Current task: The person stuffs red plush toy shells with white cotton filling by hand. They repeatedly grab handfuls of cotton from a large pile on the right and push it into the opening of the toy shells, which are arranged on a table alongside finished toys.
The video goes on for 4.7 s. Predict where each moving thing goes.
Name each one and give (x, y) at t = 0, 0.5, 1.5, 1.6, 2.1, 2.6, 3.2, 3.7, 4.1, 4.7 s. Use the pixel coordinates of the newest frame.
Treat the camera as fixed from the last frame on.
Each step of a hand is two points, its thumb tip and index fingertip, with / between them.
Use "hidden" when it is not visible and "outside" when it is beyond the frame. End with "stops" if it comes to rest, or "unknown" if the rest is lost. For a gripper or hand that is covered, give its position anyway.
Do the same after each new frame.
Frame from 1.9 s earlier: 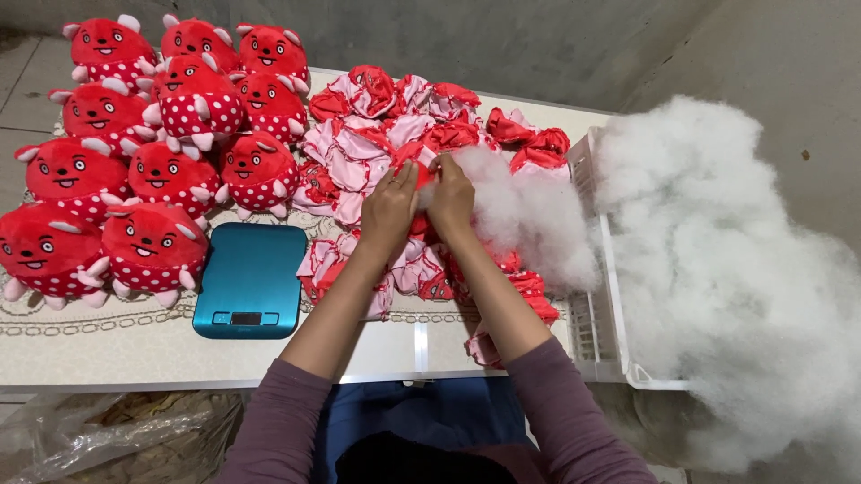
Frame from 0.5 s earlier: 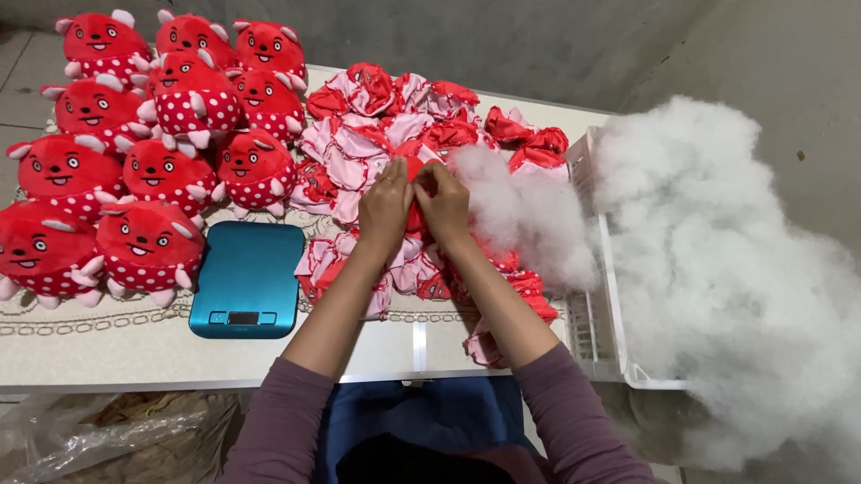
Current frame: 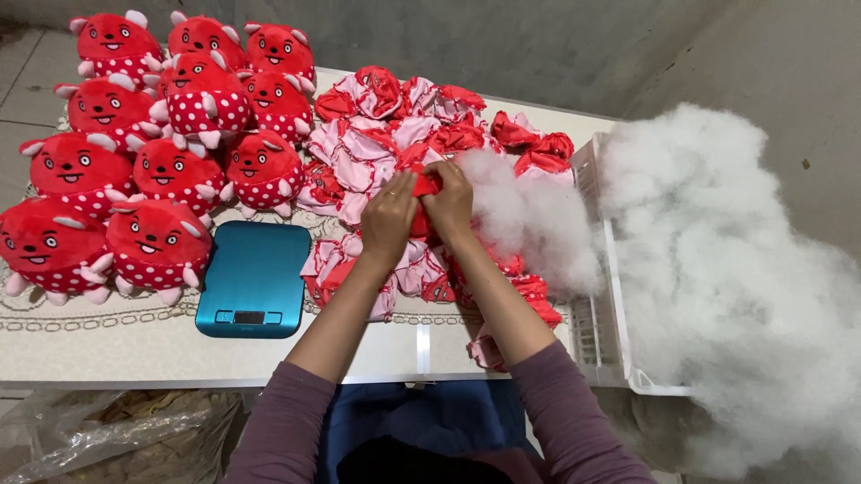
left hand: (412, 198)/(417, 175) (410, 198)/(413, 158) (403, 184)/(402, 163) (403, 192)/(400, 163) (415, 205)/(412, 168) (396, 190)/(416, 183) (406, 190)/(404, 160) (403, 196)/(406, 169) (401, 211)/(416, 181) (428, 207)/(429, 197)
right hand: (420, 183)/(423, 174) (427, 192)/(425, 179) (411, 200)/(405, 187) (419, 198)/(412, 175) (427, 190)/(427, 182) (400, 230)/(398, 205) (411, 202)/(418, 203) (411, 198)/(414, 195) (421, 202)/(423, 197) (423, 216)/(433, 198)

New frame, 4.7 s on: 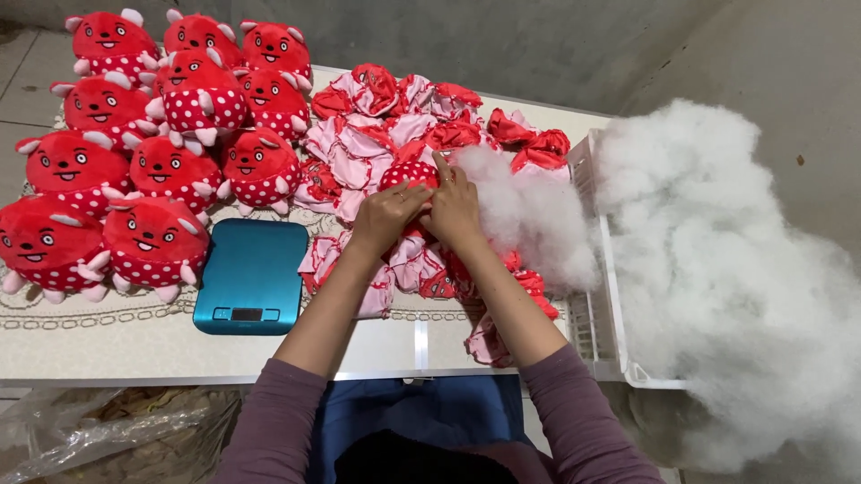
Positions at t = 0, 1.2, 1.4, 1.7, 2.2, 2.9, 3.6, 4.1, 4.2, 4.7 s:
red polka-dot plush toy shell: (409, 184) (415, 195) (416, 191) (418, 198) (414, 201) (401, 200) (393, 209) (384, 212) (382, 211) (407, 213)
left hand: (429, 204)/(430, 194) (408, 200)/(414, 191) (422, 207)/(424, 197) (409, 198)/(419, 189) (409, 202)/(415, 204) (455, 212)/(470, 175) (448, 200)/(451, 197) (436, 198)/(436, 196) (432, 198)/(430, 196) (409, 160)/(415, 157)
right hand: (424, 213)/(434, 196) (420, 220)/(423, 184) (431, 196)/(432, 203) (420, 203)/(430, 211) (416, 211)/(425, 217) (461, 207)/(472, 182) (456, 221)/(453, 204) (451, 211)/(452, 193) (453, 208)/(451, 194) (450, 210)/(467, 172)

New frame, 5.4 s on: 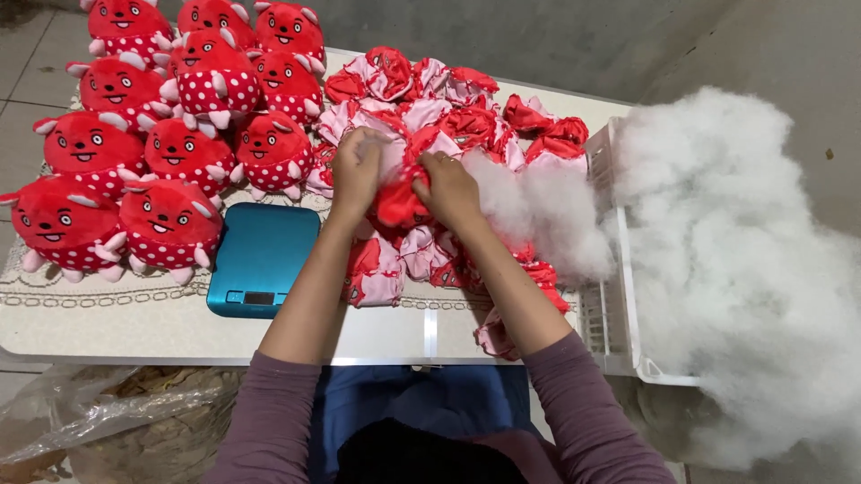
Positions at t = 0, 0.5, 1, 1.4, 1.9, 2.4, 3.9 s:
red polka-dot plush toy shell: (405, 186) (427, 183) (425, 187) (432, 176) (429, 182) stops
small tuft of white cotton: (381, 155) (411, 160) (424, 174) (426, 177) stops
left hand: (382, 150)/(397, 145) (409, 177)/(415, 131) (428, 193)/(427, 176) (418, 188)/(419, 167) (416, 160)/(421, 155) (421, 188)/(430, 171) (423, 189)/(443, 152)
right hand: (412, 181)/(416, 164) (432, 183)/(451, 173) (441, 173)/(449, 175) (438, 186)/(445, 183) (417, 199)/(425, 206) (442, 183)/(450, 183) (446, 176)/(451, 179)

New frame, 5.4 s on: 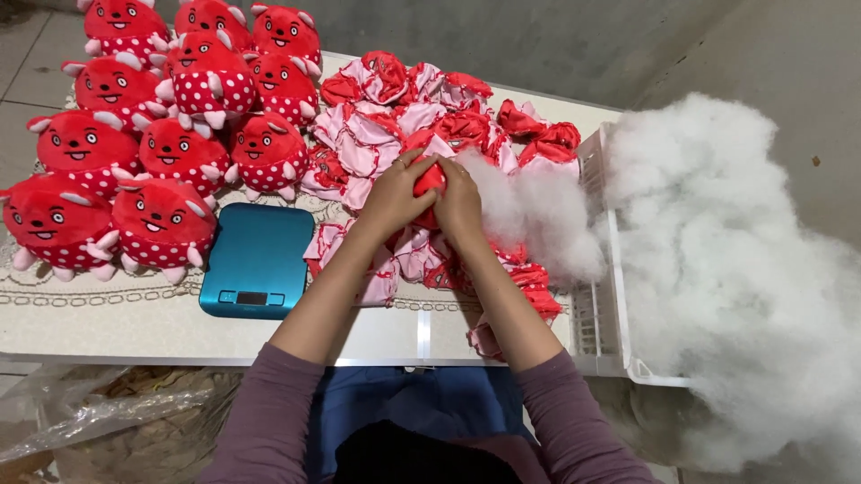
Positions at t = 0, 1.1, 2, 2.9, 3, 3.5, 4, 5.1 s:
red polka-dot plush toy shell: (425, 183) (424, 178) (420, 177) (425, 153) (423, 155) (413, 162) (406, 152) (416, 152)
left hand: (434, 194)/(438, 157) (416, 177)/(419, 148) (414, 176)/(406, 142) (414, 153)/(421, 132) (412, 155)/(419, 134) (400, 159)/(391, 144) (382, 136)/(376, 128) (386, 146)/(383, 134)
right hand: (437, 191)/(438, 157) (418, 186)/(426, 154) (422, 167)/(418, 150) (421, 155)/(432, 153) (416, 155)/(429, 154) (413, 171)/(413, 164) (402, 170)/(399, 164) (416, 184)/(419, 156)

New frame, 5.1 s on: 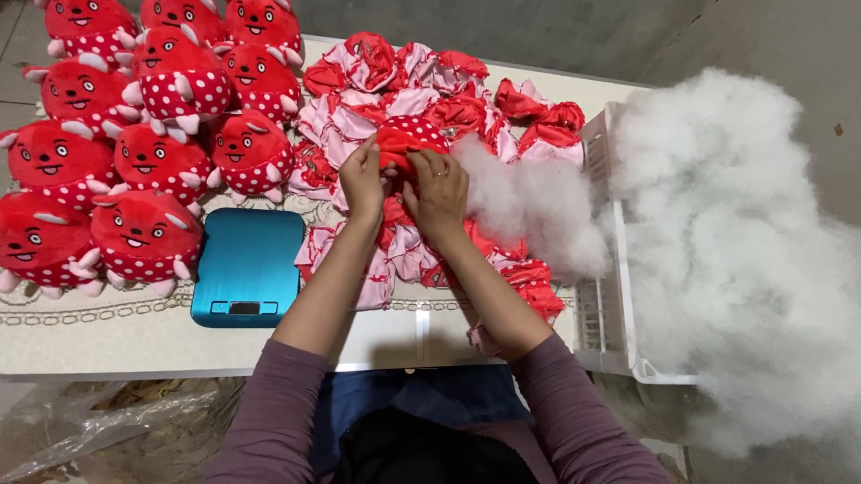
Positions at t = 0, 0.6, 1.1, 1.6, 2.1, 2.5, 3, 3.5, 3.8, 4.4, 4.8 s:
red polka-dot plush toy shell: (408, 149) (412, 159) (420, 162) (410, 169) (410, 168) (411, 173) stops
left hand: (374, 144)/(371, 131) (424, 194)/(423, 128) (422, 188)/(418, 155) (423, 198)/(423, 168) (407, 179)/(414, 158) (416, 185)/(426, 163) (401, 175)/(412, 159) (388, 185)/(408, 152) (398, 176)/(407, 152) (401, 185)/(411, 168) (410, 191)/(414, 192)
right hand: (409, 184)/(410, 155) (422, 175)/(429, 180) (427, 177)/(424, 166) (421, 184)/(423, 173) (420, 179)/(415, 170) (429, 182)/(422, 170) (419, 180)/(409, 171) (436, 186)/(435, 185) (416, 192)/(419, 181) (422, 196)/(426, 187) (415, 187)/(421, 190)

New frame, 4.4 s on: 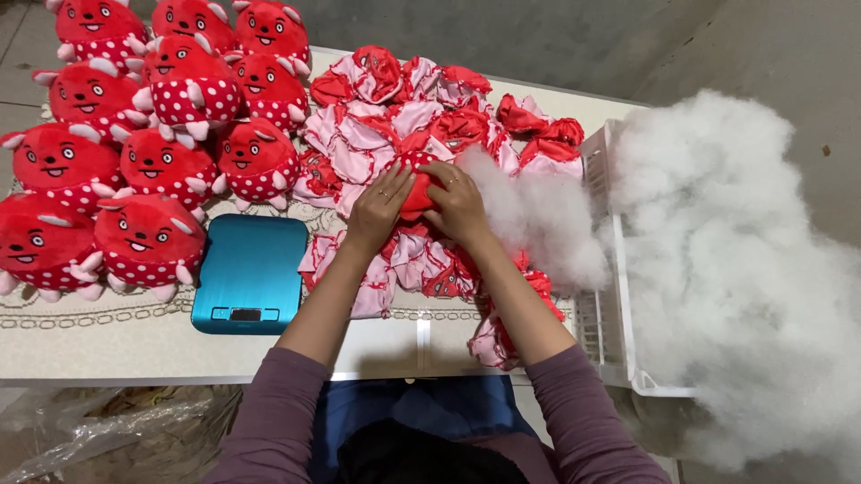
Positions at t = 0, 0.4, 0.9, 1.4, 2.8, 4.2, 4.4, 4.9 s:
red polka-dot plush toy shell: (416, 186) (413, 189) (418, 190) (413, 182) (412, 187) (400, 191) stops
left hand: (403, 194)/(414, 177) (412, 200)/(416, 201) (405, 193)/(414, 182) (425, 197)/(424, 197) (412, 195)/(425, 184) (451, 178)/(452, 175) stops
right hand: (423, 205)/(427, 196) (417, 196)/(422, 200) (420, 193)/(426, 206) (428, 184)/(429, 193) (427, 199)/(423, 194) (458, 209)/(457, 184) (458, 191)/(460, 160) (466, 189)/(466, 190)

